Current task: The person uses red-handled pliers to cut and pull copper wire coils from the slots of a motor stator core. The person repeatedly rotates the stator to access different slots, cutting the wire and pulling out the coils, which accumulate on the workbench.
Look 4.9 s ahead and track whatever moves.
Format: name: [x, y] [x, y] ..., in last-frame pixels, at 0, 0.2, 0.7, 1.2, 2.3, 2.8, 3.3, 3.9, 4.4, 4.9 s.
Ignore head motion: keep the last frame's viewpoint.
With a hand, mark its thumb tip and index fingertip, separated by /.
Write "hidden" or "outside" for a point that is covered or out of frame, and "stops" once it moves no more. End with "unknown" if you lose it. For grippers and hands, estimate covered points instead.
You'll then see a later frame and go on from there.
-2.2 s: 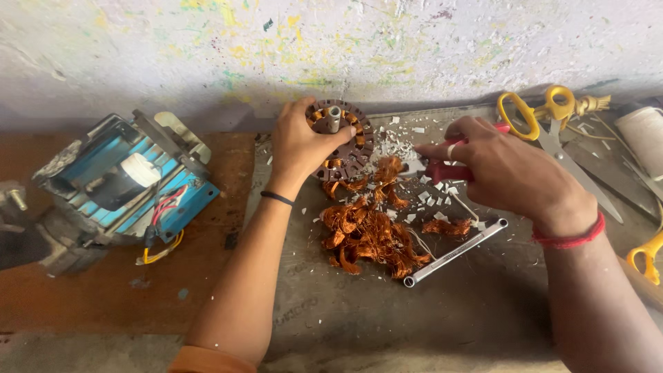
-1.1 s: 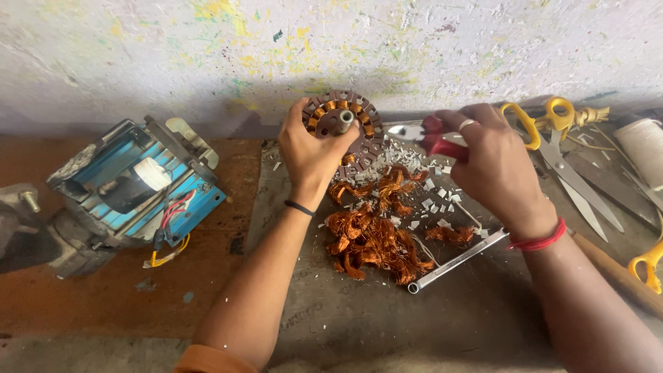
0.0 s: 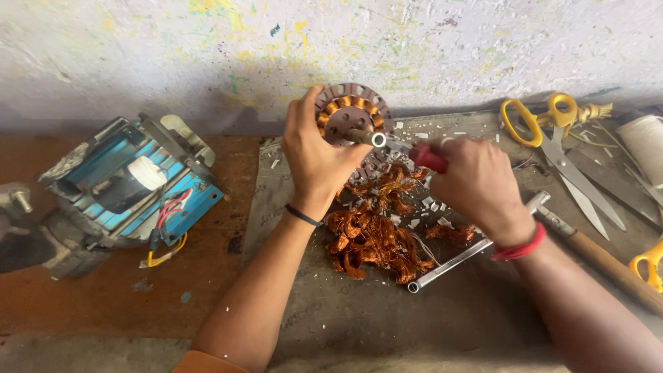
round motor stator core with shaft: [352, 128] [358, 131] [355, 134] [348, 130] [357, 137] [360, 139] [350, 136] [348, 143] stops
red-handled pliers: [425, 154] [435, 165] [426, 161] [432, 147] [432, 151] [434, 142] [445, 141] [455, 170] [456, 139] [427, 174]
copper wire coil: hidden hidden hidden [380, 128] [391, 132] [394, 133] [408, 120] [409, 170] [415, 173] hidden
left hand: [373, 129]/[323, 90] [372, 129]/[329, 90] [373, 134]/[329, 94] [358, 122]/[323, 96] [368, 138]/[334, 93] [370, 137]/[336, 96] [360, 131]/[330, 95] [356, 138]/[326, 110] [355, 134]/[316, 108] [357, 127]/[323, 117]
right hand: [442, 161]/[434, 169] [442, 181]/[441, 191] [441, 173]/[442, 173] [443, 160]/[422, 135] [442, 162]/[434, 162] [423, 143]/[424, 121] [453, 168]/[440, 158] [459, 179]/[435, 155] [478, 151]/[446, 129] [443, 171]/[424, 172]

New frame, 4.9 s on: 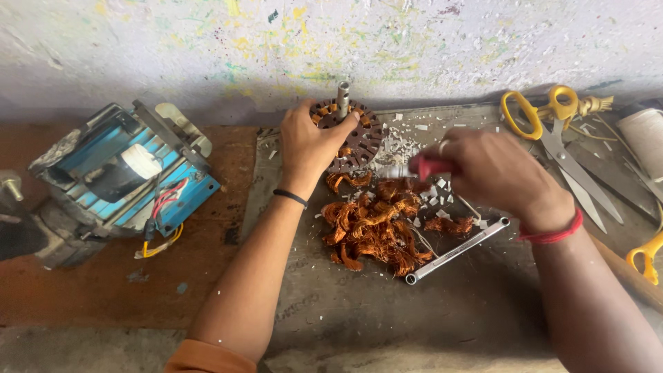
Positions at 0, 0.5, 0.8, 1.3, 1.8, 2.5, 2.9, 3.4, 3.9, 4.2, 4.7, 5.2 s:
round motor stator core with shaft: [344, 135] [343, 135] [344, 135] [348, 138] [352, 140] [356, 131] [355, 123] [349, 124] [351, 130] [356, 138] [361, 136] [366, 143]
red-handled pliers: [426, 167] [453, 117] [420, 140] [420, 141] [420, 162] [425, 151] [432, 145] [431, 110] [426, 117] [424, 137] [432, 130] [453, 131]
copper wire coil: hidden hidden hidden hidden hidden hidden [383, 120] [376, 123] [377, 129] [381, 135] [390, 125] [419, 103]
left hand: [356, 120]/[322, 111] [358, 121]/[320, 105] [355, 126]/[325, 114] [356, 133]/[326, 98] [360, 140]/[334, 97] [365, 136]/[338, 87] [364, 122]/[335, 80] [357, 124]/[327, 85] [359, 133]/[331, 88] [368, 145]/[344, 94] [370, 140]/[346, 91] [374, 150]/[352, 100]
right hand: [442, 164]/[423, 165] [460, 152]/[435, 129] [439, 158]/[421, 119] [424, 157]/[414, 126] [426, 172]/[426, 183] [441, 161]/[442, 177] [458, 168]/[425, 133] [459, 133]/[434, 89] [442, 127]/[415, 92] [434, 136]/[425, 121] [442, 143]/[424, 104] [471, 160]/[446, 131]

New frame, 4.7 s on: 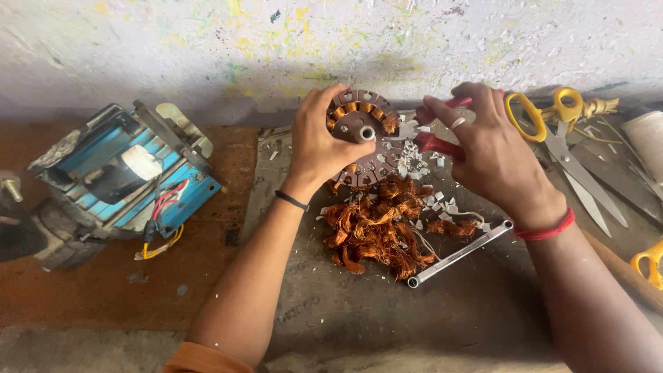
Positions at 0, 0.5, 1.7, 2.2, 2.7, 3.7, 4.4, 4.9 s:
round motor stator core with shaft: [362, 136] [367, 142] [366, 148] [365, 148] [367, 147] [366, 146] [372, 130] [383, 135]
red-handled pliers: [433, 130] [455, 130] [512, 156] stops
copper wire coil: [391, 124] [420, 102] hidden hidden hidden hidden hidden hidden
left hand: [370, 139]/[346, 89] [374, 150]/[352, 99] [357, 147]/[359, 100] [358, 146]/[358, 101] [359, 146]/[359, 100] [359, 144]/[358, 103] [375, 116]/[361, 117] [375, 106]/[395, 117]
right hand: [444, 143]/[425, 102] [473, 159]/[447, 130] [420, 166]/[387, 129] [388, 161]/[385, 149] [426, 168]/[401, 153] [406, 187]/[391, 174] [444, 128]/[448, 119] [405, 153]/[420, 133]

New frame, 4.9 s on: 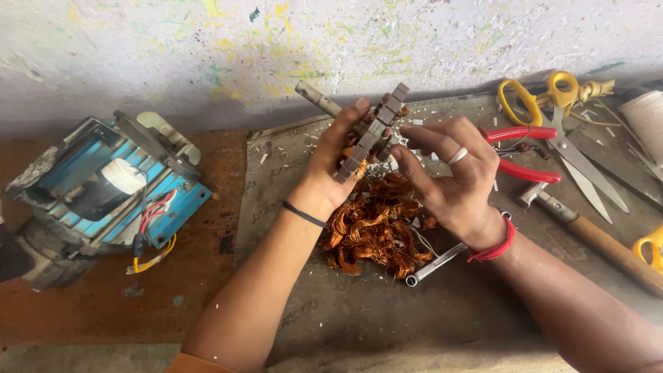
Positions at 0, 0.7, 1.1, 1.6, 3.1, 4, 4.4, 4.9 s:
round motor stator core with shaft: [372, 133] [388, 142] [385, 139] [357, 123] [350, 119] [372, 134] [364, 125] [368, 132]
left hand: [362, 104]/[385, 113] [376, 119]/[389, 124] [373, 118]/[380, 124] [372, 116]/[321, 82] [336, 92]/[370, 102] [361, 108]/[388, 116] [379, 119]/[330, 81] [386, 129]/[343, 85]
right hand: [395, 151]/[409, 130] [409, 145]/[422, 141] [413, 142]/[425, 138] [399, 145]/[403, 128] [423, 134]/[426, 111] [405, 170]/[399, 118] [427, 133]/[432, 121] [411, 142]/[399, 127]

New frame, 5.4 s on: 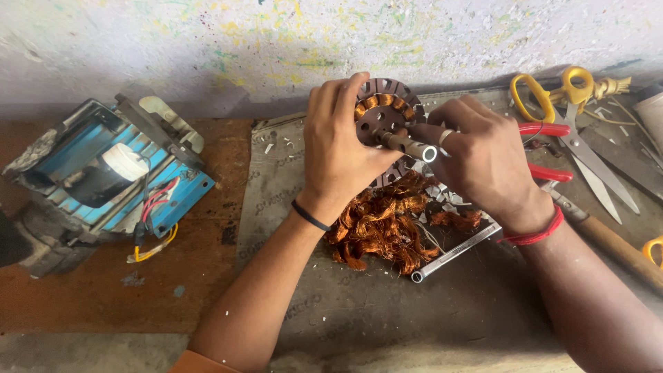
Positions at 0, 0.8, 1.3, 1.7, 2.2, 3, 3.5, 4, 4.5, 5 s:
round motor stator core with shaft: [384, 131] [382, 130] [370, 120] [375, 120] [367, 115] [400, 139] [396, 136] [389, 130] [400, 138] [402, 139]
left hand: [401, 138]/[364, 77] [399, 130]/[359, 82] [383, 118]/[336, 69] [394, 116]/[345, 68] [359, 85]/[381, 101] [388, 110]/[403, 118] [385, 105]/[398, 115] [382, 101]/[406, 112] [389, 112]/[403, 117] [389, 112]/[405, 120]
right hand: [416, 144]/[409, 131] [440, 115]/[449, 116] [438, 141]/[415, 117] [422, 154]/[409, 117] [414, 138]/[426, 122] [438, 130]/[442, 128] [439, 128]/[445, 130] [424, 133]/[438, 115] [433, 131]/[441, 124] [435, 136]/[445, 131]

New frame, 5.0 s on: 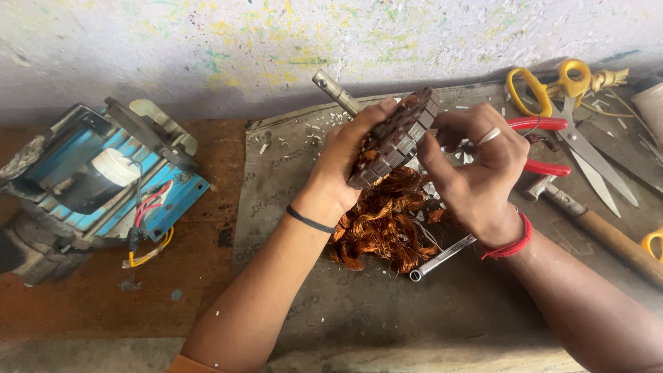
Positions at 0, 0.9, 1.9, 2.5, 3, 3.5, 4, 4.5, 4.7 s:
round motor stator core with shaft: [395, 138] [335, 107] [325, 119] [321, 120] [314, 100] [314, 97] [320, 99] [313, 89] [320, 98]
red-handled pliers: [531, 145] [531, 145] [485, 135] [452, 127] [409, 156] [397, 175] [399, 179] [387, 166] [390, 175]
left hand: [381, 111]/[398, 118] [319, 82]/[355, 87] [347, 112]/[292, 85] [332, 99]/[290, 90] [318, 88]/[281, 67] [317, 88]/[278, 58] [331, 97]/[287, 58] [314, 79]/[270, 53] [328, 96]/[284, 61]
right hand: [428, 134]/[438, 129] [442, 127]/[455, 125] [481, 149]/[506, 134] [464, 107]/[428, 111] [444, 186]/[396, 144] [435, 188]/[392, 165] [431, 191]/[378, 166] [414, 188]/[381, 157] [425, 192]/[379, 161]

